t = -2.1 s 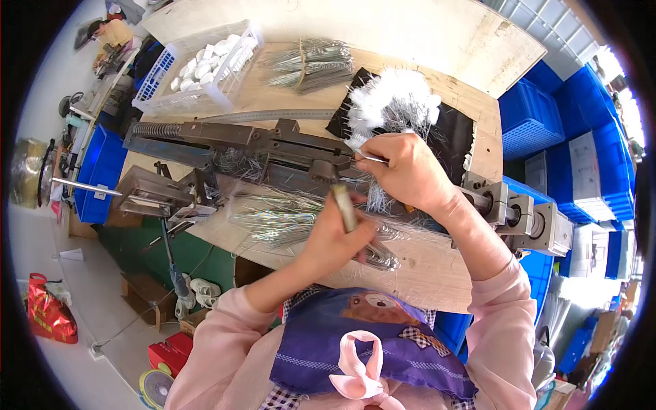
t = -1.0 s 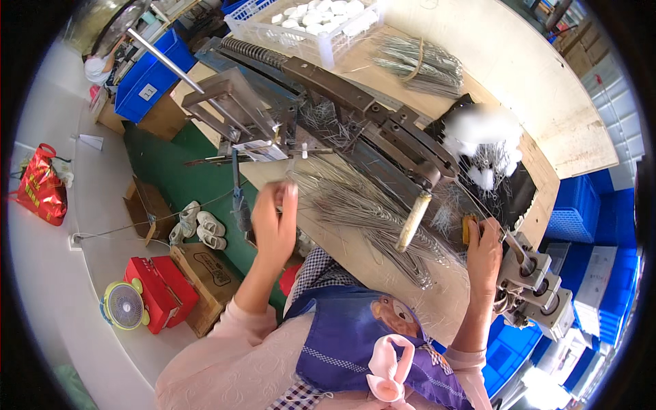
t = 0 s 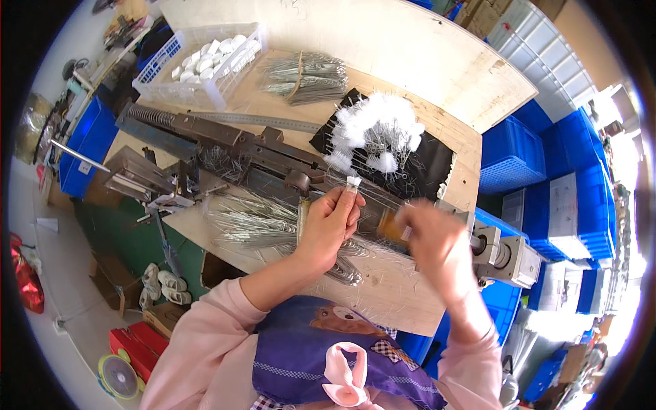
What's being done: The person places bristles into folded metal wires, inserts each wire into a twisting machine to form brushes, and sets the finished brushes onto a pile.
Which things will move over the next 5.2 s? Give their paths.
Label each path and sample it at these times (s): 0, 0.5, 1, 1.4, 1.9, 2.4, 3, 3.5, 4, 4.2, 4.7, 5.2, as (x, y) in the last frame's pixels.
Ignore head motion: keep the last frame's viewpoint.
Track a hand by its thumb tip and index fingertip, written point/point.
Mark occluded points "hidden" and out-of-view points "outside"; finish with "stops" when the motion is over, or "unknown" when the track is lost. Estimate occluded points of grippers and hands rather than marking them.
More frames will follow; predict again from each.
cream clamp lever handle: (303, 219) (303, 219) (303, 219) (303, 219) (303, 219) (303, 219) (303, 219) (303, 219) (303, 219) (324, 226) (247, 194) (247, 194)
yellow bristle holder block: (390, 225) (367, 188) (357, 183) (355, 185) (356, 185) (349, 178) (369, 212) stops
flat metal scraper: hidden (390, 164) (350, 197) (355, 179) (375, 160) (377, 225) (378, 269) (475, 309) (432, 229) (424, 222) (407, 205) (389, 190)
blue-gripped dispenser lever: (172, 262) (172, 262) (172, 262) (172, 262) (172, 262) (172, 262) (172, 262) (143, 253) (157, 261) stops
folded wire brush stem: (377, 200) (377, 200) (377, 200) (377, 200) (377, 200) (377, 200) (377, 200) (377, 200) (373, 193) (375, 191) (364, 168) hidden
folded wire brush stem: hidden hidden hidden hidden hidden hidden hidden hidden (292, 238) (334, 221) (353, 202) (374, 182)
tuft of white bristles: (353, 183) (356, 184) (348, 186) (350, 187) (353, 187) (348, 177) (362, 186) (362, 186) (362, 187) (367, 186) (353, 164) hidden
left hand: (352, 188)/(361, 204) (351, 189)/(368, 206) (321, 173)/(377, 183) (312, 173)/(362, 177) (308, 169)/(364, 177) (313, 159)/(357, 170) (304, 276)/(331, 250) (151, 252)/(130, 243) (285, 234)/(291, 241) (335, 242)/(341, 255) (315, 285)/(316, 289) (353, 194)/(355, 191)
right hand: (407, 226)/(407, 223) (375, 177)/(366, 169) (374, 214)/(354, 185) (374, 182)/(368, 175) (388, 164)/(388, 155) (379, 204)/(373, 176) (382, 275)/(380, 266) (460, 295)/(463, 296) (412, 225)/(414, 216) (399, 210)/(401, 206) (391, 180)/(395, 178) (377, 196)/(383, 188)

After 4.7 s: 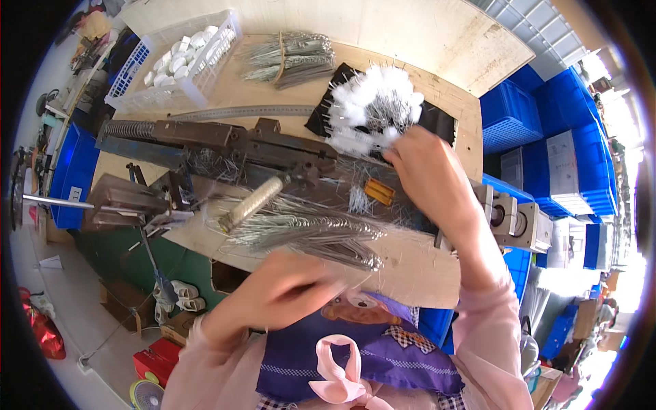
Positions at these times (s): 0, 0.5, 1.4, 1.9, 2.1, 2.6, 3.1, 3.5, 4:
cream clamp lever handle: (252, 203) (252, 203) (319, 212) (324, 224) stops
yellow bristle holder block: (379, 192) (379, 192) (379, 192) (376, 189) (387, 198) (439, 246) (471, 210) (367, 168) (358, 170)
flat metal scraper: (420, 183) (399, 169) (370, 173) (413, 204) (429, 216) (465, 245) (508, 207) (387, 154) (413, 126)
blue-gripped dispenser lever: (165, 288) (165, 288) (165, 288) (141, 250) (175, 284) stops
folded wire brush stem: (359, 187) (379, 163) (349, 169) (382, 174) stops
tuft of white bristles: hidden hidden hidden hidden (199, 203) (214, 206) (383, 172) (362, 168) (355, 174)
left hand: (339, 285)/(340, 287) (360, 179)/(362, 175) (342, 214)/(334, 208) (143, 260)/(135, 253) (221, 246)/(205, 232) (216, 210)/(231, 216) (388, 175)/(396, 194) (362, 172)/(374, 187) (312, 154)/(378, 159)
right hand: (397, 156)/(401, 154) (387, 177)/(393, 168) (370, 176)/(366, 165) (384, 185)/(390, 181) (391, 192)/(400, 190) (439, 235)/(444, 237) (484, 195)/(481, 196) (383, 168)/(371, 153) (412, 149)/(406, 129)

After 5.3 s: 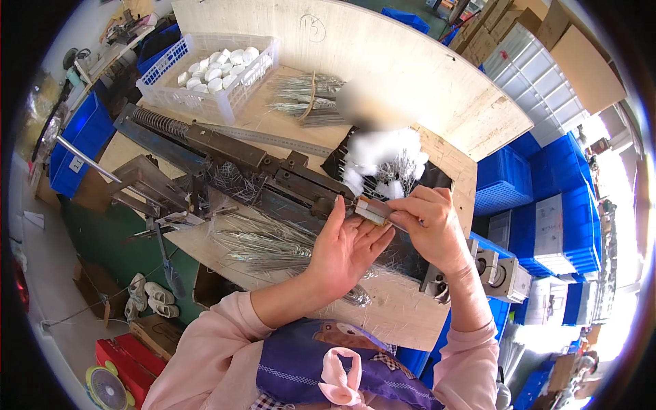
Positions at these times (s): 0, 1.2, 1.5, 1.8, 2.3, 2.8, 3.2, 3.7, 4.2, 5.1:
cream clamp lever handle: (334, 256) (334, 256) (334, 256) (334, 256) (334, 256) (340, 253) (274, 226) (274, 226) (272, 227) (334, 255)
yellow bristle holder block: (373, 210) (372, 221) (387, 238) (385, 246) (385, 246) (385, 246) (385, 246) (385, 246) (385, 246) (390, 237)
flat metal scraper: (379, 209) (387, 249) (377, 284) (408, 304) (475, 304) (414, 239) (400, 241) (416, 230) (375, 212) hidden
folded wire brush stem: hidden hidden hidden hidden hidden (353, 260) (373, 246) (396, 230) (359, 207) (390, 222)
left hand: (334, 197)/(381, 206) (352, 201)/(374, 211) (382, 246)/(383, 248) (215, 260)/(191, 231) (240, 272)/(209, 234) (355, 280)/(360, 285) (242, 263)/(263, 251) (378, 236)/(374, 235) (292, 215)/(323, 236) (214, 213)/(227, 220)
right hand: (396, 216)/(394, 209) (395, 263)/(395, 245) (381, 289)/(381, 281) (402, 303)/(405, 297) (458, 293)/(458, 292) (415, 235)/(408, 220) (406, 239)/(400, 232) (406, 236)/(414, 225) (368, 210)/(367, 206) (398, 234)/(401, 227)

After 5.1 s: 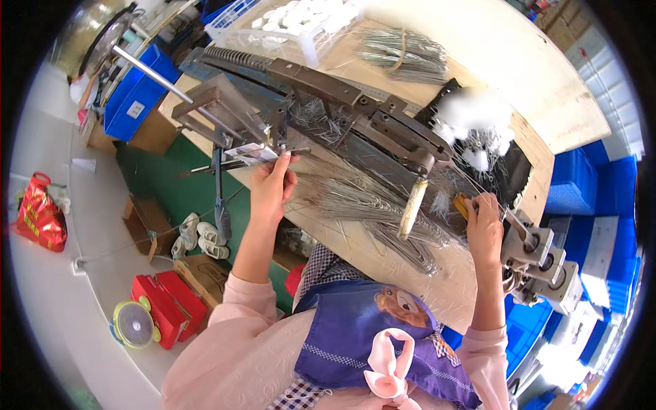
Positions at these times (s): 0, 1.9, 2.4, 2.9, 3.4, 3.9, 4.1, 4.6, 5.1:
yellow bristle holder block: (462, 207) (448, 178) (456, 173) (456, 172) (455, 191) (467, 209) stops
flat metal scraper: hidden hidden (466, 171) (504, 186) (465, 239) (450, 266) (489, 289) (512, 344) (491, 208)
blue-gripped dispenser lever: (222, 220) (222, 220) (222, 220) (222, 220) (222, 220) (188, 211) (178, 208) (235, 219) (235, 219)
folded wire brush stem: hidden hidden hidden hidden hidden hidden hidden (467, 310) (440, 186)
tuft of white bristles: (284, 151) hidden (459, 176) (463, 172) (469, 179) stops
left hand: (285, 152)/(298, 160) (424, 158)/(471, 181) (424, 147)/(469, 169) (418, 142)/(466, 165) (446, 173)/(459, 178) (289, 201)/(266, 167) (184, 206)/(154, 193) (433, 316)/(453, 290) (451, 204)/(452, 249)
right hand: (471, 205)/(476, 198) (479, 198)/(475, 175) (481, 182)/(479, 174) (504, 194)/(509, 180) (468, 251)/(475, 237) (441, 262)/(451, 256) (477, 278)/(484, 276) (484, 319)/(499, 312) (493, 217)/(494, 209)

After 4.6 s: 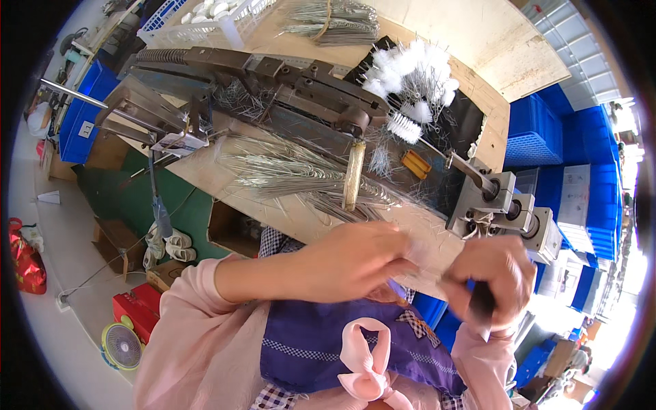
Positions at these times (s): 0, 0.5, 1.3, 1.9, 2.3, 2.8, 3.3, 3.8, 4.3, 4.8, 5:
cream clamp lever handle: (354, 176) (354, 176) (354, 176) (333, 154) (345, 167) stops
yellow bristle holder block: (415, 164) (415, 164) (415, 164) (415, 164) (415, 164) (416, 170) (449, 239) (498, 191) (406, 133) (395, 126) (394, 125)
flat metal scraper: (482, 307) (438, 159) (433, 152) (395, 127) (399, 207) (438, 222) (472, 236) (531, 193) (432, 108) (405, 123) (406, 120)
folded wire brush stem: (428, 273) (367, 135) (414, 137) (371, 120) (414, 138) stops
tuft of white bristles: hidden hidden hidden hidden hidden (223, 131) (220, 134) (398, 122) (396, 123) (394, 133) (391, 127)
left hand: (388, 283)/(407, 252) (372, 153)/(383, 203) (398, 154)/(395, 148) (331, 120)/(373, 149) (227, 142)/(242, 155) (219, 180)/(200, 164) (233, 138)/(247, 147) (401, 132)/(406, 152) (389, 129)/(399, 149) (353, 108)/(411, 126) (345, 114)/(402, 122)
right hand: (441, 281)/(458, 271) (442, 168)/(441, 158) (432, 155)/(434, 144) (391, 127)/(389, 121) (403, 205)/(396, 184) (422, 169)/(431, 167) (453, 229)/(454, 231) (508, 178)/(507, 174) (415, 123)/(405, 116) (430, 149)/(414, 119) (424, 133)/(420, 120)

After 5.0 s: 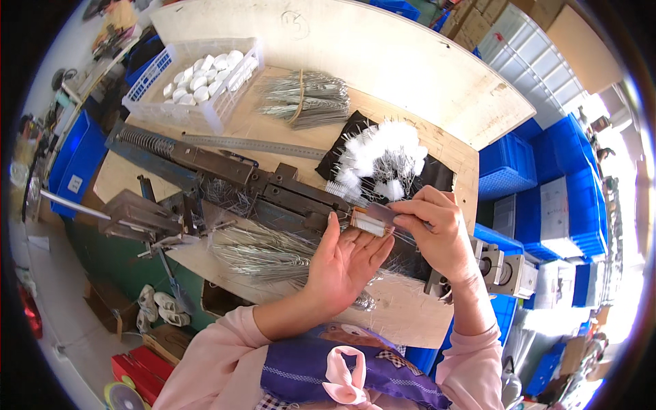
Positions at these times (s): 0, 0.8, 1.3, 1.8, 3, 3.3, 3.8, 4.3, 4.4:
cream clamp lever handle: (331, 265) (331, 265) (331, 265) (331, 265) (331, 265) (331, 265) (349, 262) (267, 238) (267, 238)
yellow bristle holder block: (371, 220) (371, 220) (369, 221) (388, 248) (389, 253) stops
flat metal scraper: (381, 213) (393, 197) hidden hidden (478, 283) (433, 312) (404, 246) (392, 237) (389, 235)
folded wire brush stem: (389, 227) (389, 227) (389, 227) (389, 227) (389, 227) (389, 227) (386, 227) (374, 201) (357, 196)
folded wire brush stem: hidden hidden hidden hidden (310, 300) (379, 301) (369, 261) (363, 244) (361, 240)
tuft of white bristles: (369, 224) (369, 221) (368, 219) (379, 230) (379, 230) (379, 230) (375, 222) (362, 195) (346, 189)
left hand: (327, 213)/(378, 214) (324, 203)/(379, 213) (335, 198)/(364, 216) (377, 256)/(382, 247) (312, 287)/(314, 285) (364, 302)/(366, 296) (367, 288)/(370, 299) (355, 313)/(350, 311) (393, 266)/(386, 267)
right hand: (398, 223)/(394, 212) (405, 218)/(405, 199) (397, 244)/(390, 206) (375, 292)/(372, 286) (457, 271)/(458, 259) (391, 309)/(399, 296) (412, 245)/(405, 228) (393, 208)/(392, 198) (401, 209)/(406, 198)

